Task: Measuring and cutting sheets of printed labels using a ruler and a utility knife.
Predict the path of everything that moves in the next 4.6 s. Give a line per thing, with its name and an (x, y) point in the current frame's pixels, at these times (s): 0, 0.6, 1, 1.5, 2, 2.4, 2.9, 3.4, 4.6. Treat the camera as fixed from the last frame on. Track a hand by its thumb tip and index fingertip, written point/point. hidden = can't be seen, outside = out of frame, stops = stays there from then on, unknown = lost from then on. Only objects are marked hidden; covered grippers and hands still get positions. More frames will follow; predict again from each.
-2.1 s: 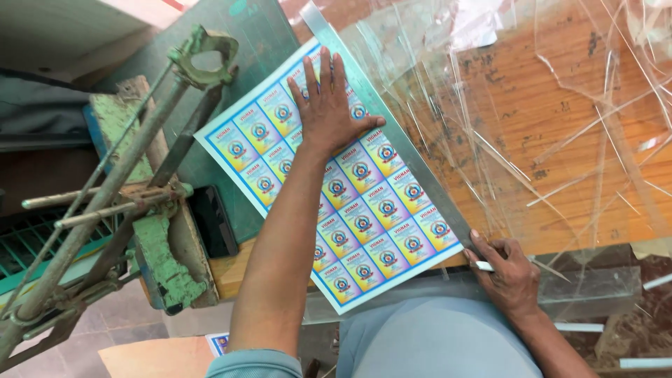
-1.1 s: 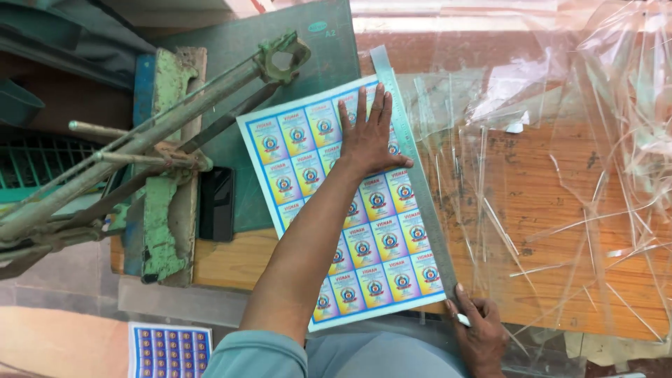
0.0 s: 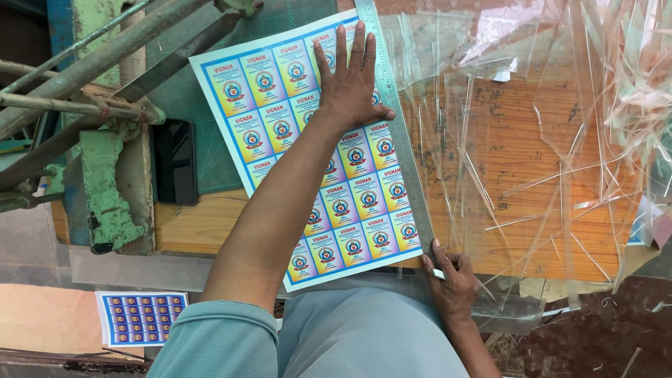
steel ruler: (404, 147) (405, 157) (398, 129) stops
white utility knife: (439, 274) (444, 265) (426, 169) outside outside (292, 0) (339, 57) (342, 77) (406, 178)
left hand: (393, 120)/(369, 36) (396, 132)/(371, 41) (395, 133)/(370, 36) (389, 136)/(367, 42) (390, 132)/(368, 36) (387, 130)/(366, 34) (389, 98)/(372, 20) (388, 103)/(371, 40) (398, 133)/(373, 57)
right hand: (424, 259)/(436, 240) (432, 258)/(446, 236) (446, 185)/(446, 162) (383, 37)/(383, 10) (376, 33)/(379, 9) (380, 48)/(378, 25) (396, 90)/(396, 63) (397, 101)/(396, 74) (415, 184)/(415, 157)

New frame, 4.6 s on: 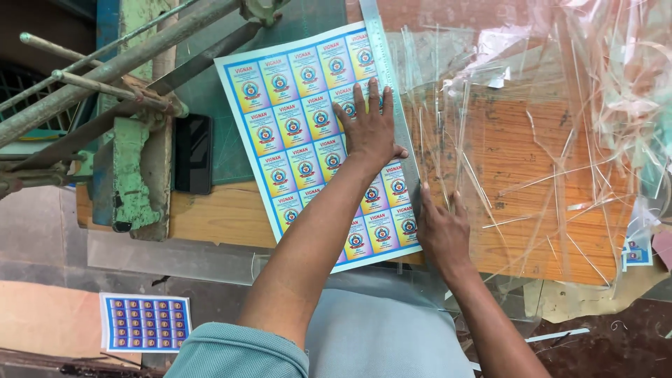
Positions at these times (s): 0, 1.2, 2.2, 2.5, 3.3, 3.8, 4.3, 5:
printed label sheet: (320, 147) (320, 147) (347, 218) (318, 305) (168, 372) outside (224, 276) (654, 324)
white utility knife: (423, 200) (465, 272) (467, 274) (464, 273) (465, 303) stops
left hand: (408, 157)/(386, 86) (412, 141)/(388, 73) (300, 240)/(295, 247) (248, 326)/(237, 337) outside outside outside (382, 293)/(349, 258)
right hand: (423, 207)/(423, 181) (459, 272)/(461, 246) (441, 264)/(451, 244) (440, 262)/(451, 243) (349, 236)/(357, 197) outside (431, 344)/(418, 325) outside

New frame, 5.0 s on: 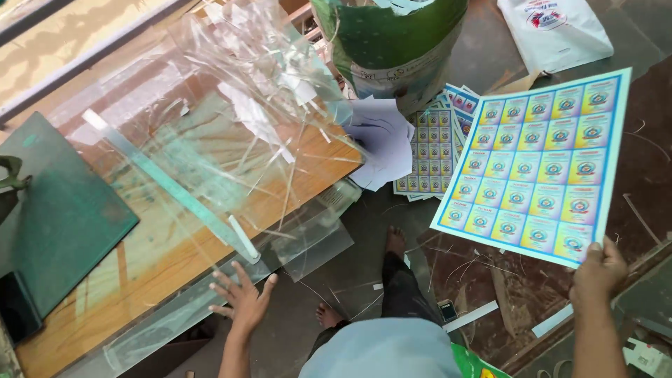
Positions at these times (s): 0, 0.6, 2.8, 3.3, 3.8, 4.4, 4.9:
printed label sheet: (528, 168) (482, 106) hidden hidden hidden hidden hidden
left hand: (276, 280)/(236, 266) (277, 271)/(224, 263) outside outside outside outside outside
right hand: (594, 244)/(590, 235) (535, 151)/(537, 139) unknown

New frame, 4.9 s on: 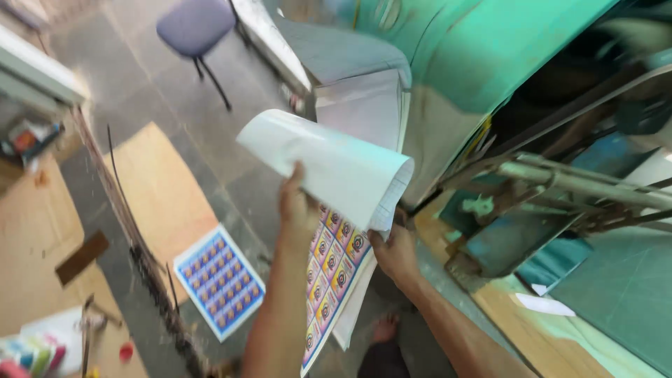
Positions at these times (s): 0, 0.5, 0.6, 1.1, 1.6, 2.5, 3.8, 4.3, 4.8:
white backing papers: (326, 168) (262, 353) (253, 370) outside outside outside hidden hidden hidden
printed label sheet with clear film edges: (331, 278) outside outside outside outside outside outside outside outside
large white paper sheets: (357, 105) (293, 263) (275, 270) (262, 284) (308, 372) outside (363, 66) outside (624, 6)
left hand: (298, 166)/(303, 153) (189, 350)/(194, 351) (180, 365)/(185, 362) outside (212, 372)/(259, 343) outside unknown
right hand: (372, 230)/(376, 230) (349, 342)/(347, 337) (350, 350)/(343, 338) (367, 363)/(358, 348) outside/(388, 373) outside outside (474, 20)/(458, 25) (390, 158)/(379, 167)

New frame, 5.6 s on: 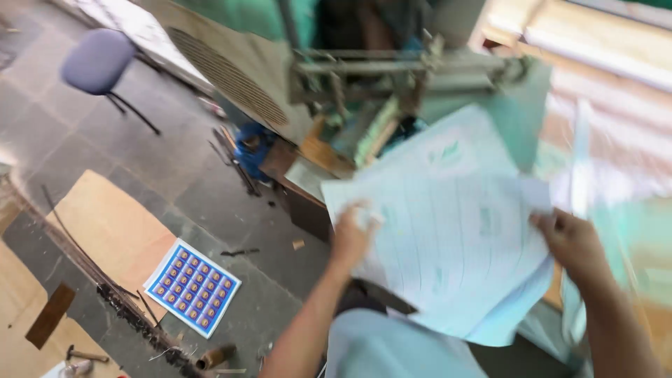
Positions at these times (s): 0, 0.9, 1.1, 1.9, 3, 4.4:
white backing papers: (446, 236) (517, 282) (491, 276) (504, 257) (518, 300) outside
left hand: (384, 232)/(371, 215) (462, 177)/(459, 175) (486, 165)/(484, 165) (491, 169)/(489, 157) (507, 292)/(509, 280) outside
right hand: (531, 230)/(530, 233) outside (494, 375)/outside (518, 358)/(514, 354) (544, 359)/(568, 339) outside

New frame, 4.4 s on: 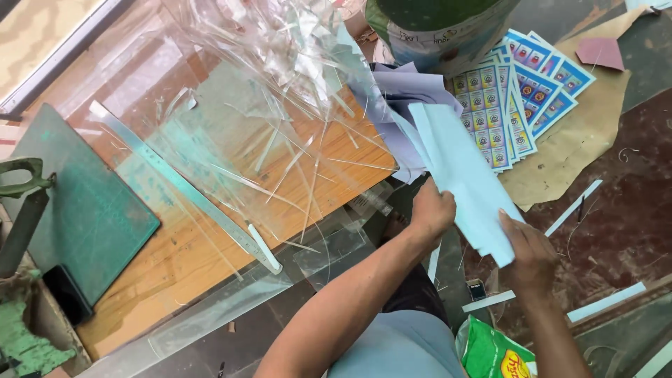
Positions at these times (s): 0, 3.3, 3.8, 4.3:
left hand: (446, 193)/(445, 181) outside outside outside

